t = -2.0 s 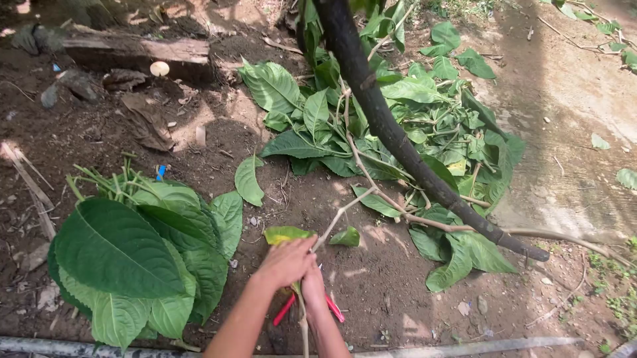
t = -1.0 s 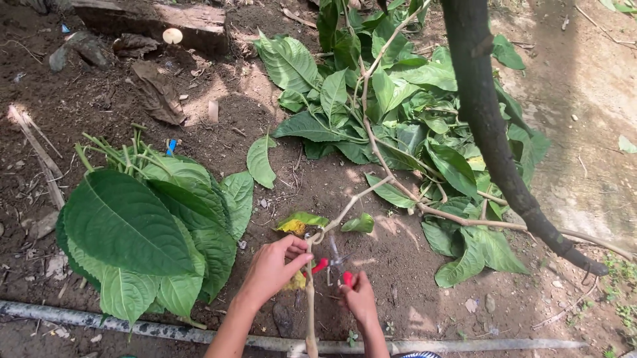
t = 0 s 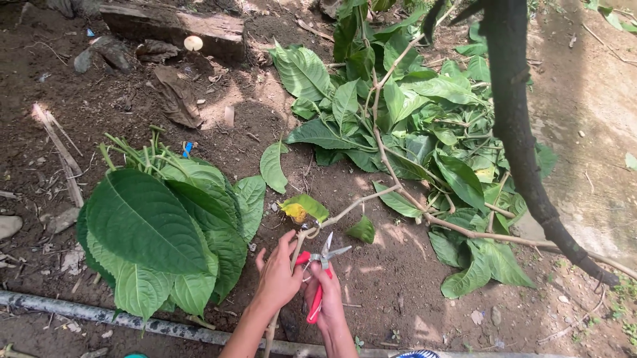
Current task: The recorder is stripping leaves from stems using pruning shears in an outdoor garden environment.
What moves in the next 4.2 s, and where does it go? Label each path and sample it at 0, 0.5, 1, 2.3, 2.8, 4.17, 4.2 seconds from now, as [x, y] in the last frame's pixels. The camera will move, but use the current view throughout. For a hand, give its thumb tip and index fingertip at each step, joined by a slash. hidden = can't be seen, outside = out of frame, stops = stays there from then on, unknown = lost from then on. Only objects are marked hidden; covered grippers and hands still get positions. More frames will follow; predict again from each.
red-handled pruning shears: [318, 268] [329, 276] [315, 281] [327, 269] [325, 271] [312, 297] [312, 297]
withered yellow leaf: hidden hidden hidden [275, 258] [274, 288] [284, 236] [284, 236]
left hand: [299, 264]/[293, 229] [292, 273]/[296, 231] [300, 271]/[294, 230] [287, 275]/[282, 273] [282, 274]/[280, 261] [287, 269]/[295, 235] [287, 270]/[297, 236]
right hand: [316, 265]/[313, 256] [325, 260]/[313, 263] [303, 270]/[303, 279] [324, 279]/[344, 264] [321, 284]/[341, 261] [337, 246]/[338, 237] [338, 246]/[338, 237]

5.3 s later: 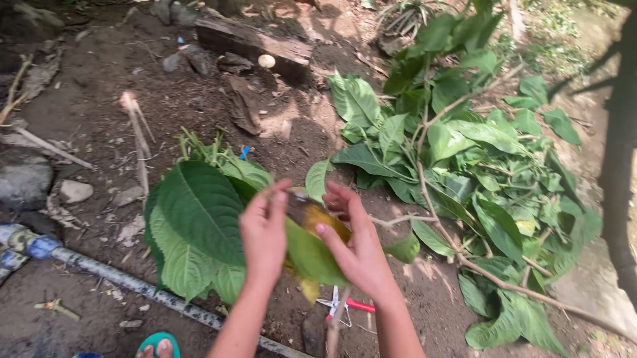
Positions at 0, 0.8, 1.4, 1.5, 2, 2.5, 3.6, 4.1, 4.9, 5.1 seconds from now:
red-handled pruning shears: [338, 306] [338, 306] [338, 306] [335, 301] [352, 309] [385, 296] [346, 297] [342, 294] [332, 285] [331, 282]
forked leafy branch: [436, 219] [420, 220] [396, 260] [397, 259] [395, 258] [397, 260] [392, 259] [393, 257] [397, 261] [397, 261]
yellow-green leaf: [317, 249] [241, 198] stops
withered yellow leaf: [305, 284] [205, 232] stops
small green leaf: [404, 249] [380, 246] [363, 294] [359, 288] [353, 288] hidden [335, 260] [335, 262] [212, 188] [213, 203]
left hand: [282, 193]/[289, 183] [339, 247]/[334, 225] [296, 281]/[301, 281] [300, 270]/[300, 269] [322, 265]/[319, 259] [356, 269]/[353, 262] [334, 260]/[331, 258] [336, 261]/[333, 261] [222, 189]/[195, 184] [296, 232]/[289, 208]
right hand: [325, 220]/[329, 188] [288, 290]/[307, 266] [400, 282]/[400, 280] [367, 300]/[368, 295] [362, 320]/[365, 319] [378, 311]/[370, 305] [336, 304]/[334, 288] [336, 302]/[330, 295] [328, 291]/[341, 279] [327, 287]/[335, 279]

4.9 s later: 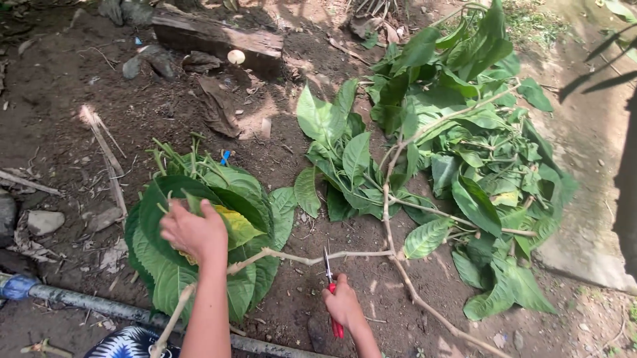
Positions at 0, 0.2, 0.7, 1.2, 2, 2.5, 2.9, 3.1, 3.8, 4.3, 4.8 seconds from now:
red-handled pruning shears: [331, 288] [330, 286] [302, 305] [301, 291] [297, 294] [303, 292] [332, 295] [367, 304] [377, 304] [391, 295] [396, 297]
forked leafy branch: [392, 253] [392, 253] [384, 249] [385, 247] [380, 245] [382, 247] [390, 244] [390, 244] [387, 259] stops
small green leaf: [194, 206] [200, 236] stops
bare stem pieces: hidden hidden hidden hidden hidden hidden [252, 301] [302, 314] [324, 268] [316, 274] [370, 230]
left hand: [205, 204]/[175, 202] [289, 239]/[279, 216] [267, 250]/[267, 248] [270, 256]/[269, 251] [278, 254]/[276, 253] [278, 261]/[280, 256] [321, 260]/[312, 260] [356, 290]/[356, 284] [360, 255]/[358, 260] [348, 261]/[347, 262] [363, 226]/[368, 240]
right hand: [327, 290]/[338, 276] [326, 287]/[332, 277] [292, 318]/[290, 307] [291, 290]/[287, 290] [291, 295]/[284, 299] [295, 287]/[297, 305] [322, 290]/[319, 295] [354, 298]/[344, 302] [364, 296]/[353, 299] [375, 280]/[368, 296] [372, 288]/[367, 274]

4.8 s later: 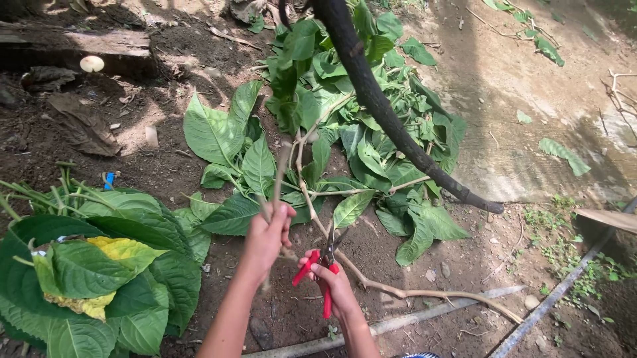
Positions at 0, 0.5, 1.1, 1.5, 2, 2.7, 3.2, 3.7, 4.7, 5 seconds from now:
red-handled pruning shears: [324, 268] [300, 272] [223, 269] [242, 269] [240, 288] [297, 271] [313, 254] [328, 240] [305, 278] [342, 283]
bare stem pieces: [273, 214] [201, 243] [94, 276] [45, 317] [16, 326] outside outside hidden hidden hidden
left hand: [285, 209]/[294, 221] [177, 216]/[204, 230] [171, 245]/[164, 236] [99, 282]/[43, 277] [129, 302]/[125, 296] [275, 286]/[271, 254] [273, 292]/[279, 272] [314, 304]/[317, 297] [270, 193]/[275, 179] [290, 199]/[290, 187]
right hand: [313, 266]/[308, 254] [284, 276]/[292, 264] [208, 289]/[209, 277] [230, 273]/[221, 267] [230, 294]/[222, 290] [285, 272]/[285, 268] [311, 262]/[323, 248] [328, 244]/[335, 239] [302, 281]/[307, 248] [337, 273]/[345, 256]

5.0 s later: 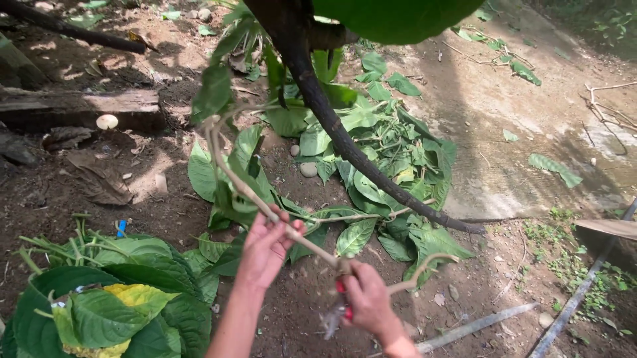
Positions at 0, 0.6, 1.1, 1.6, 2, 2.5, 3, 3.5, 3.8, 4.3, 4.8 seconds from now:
red-handled pruning shears: [340, 303] [357, 295] [385, 291] [475, 247] [427, 283] [382, 284] [320, 319] [333, 317] [340, 314] [371, 287] [357, 288]
forked leafy branch: [314, 249] [335, 269] [316, 269] [381, 257] [388, 263] [360, 264] [342, 268] [338, 296] [335, 298] [334, 274] [339, 258]
large green leaf with stalk: hidden hidden hidden [337, 307] [337, 307] [355, 340] [293, 345] [291, 356] outside [284, 356] [298, 326]
left hand: [282, 222]/[282, 211] [320, 265]/[320, 263] [262, 241]/[234, 240] [306, 239]/[314, 237] [352, 266]/[355, 256] [333, 290]/[337, 300] [301, 281]/[300, 292] [284, 295]/[286, 305] [279, 304]/[285, 308] [286, 310]/[295, 310] [293, 255]/[295, 241]
right hand: [335, 294]/[341, 275] [341, 300]/[349, 280] [379, 292]/[374, 275] [465, 256]/[471, 227] [421, 289]/[415, 270] [380, 278]/[369, 273] [313, 320]/[309, 326] [322, 306]/[323, 322] [330, 307]/[329, 306] [369, 279]/[357, 277] [358, 281]/[343, 273]

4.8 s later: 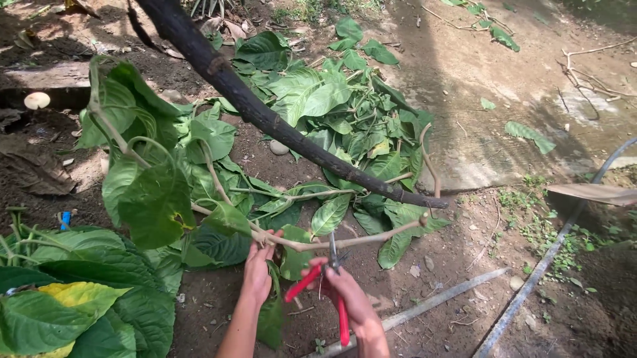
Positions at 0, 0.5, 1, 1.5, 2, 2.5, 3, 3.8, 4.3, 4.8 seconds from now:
red-handled pruning shears: [328, 276] [309, 280] [292, 316] [282, 313] [277, 317] [205, 336] [237, 320] [323, 313] [328, 314] [323, 312]
forked leafy branch: [309, 247] [315, 255] [302, 276] [296, 287] [288, 292] [290, 310] [289, 306] [321, 263] [324, 253] [328, 249]
large green leaf with stalk: [271, 316] [248, 305] [254, 322] [250, 328] [238, 346] outside outside stops
left hand: [266, 243]/[268, 229] [270, 256]/[270, 254] [254, 282]/[240, 273] [252, 291]/[242, 283] [246, 310]/[242, 300] [49, 325]/[70, 307] [189, 283]/[177, 274] [247, 256]/[254, 258] [287, 292]/[265, 300] [283, 296]/[285, 302]
right hand: [329, 270]/[314, 261] [309, 287]/[312, 266] [283, 321]/[281, 314] [275, 320]/[270, 312] [268, 324]/[273, 317] [191, 354]/[182, 344] [226, 328]/[218, 325] [323, 294]/[320, 289] [320, 307]/[323, 301] [315, 312]/[314, 305]

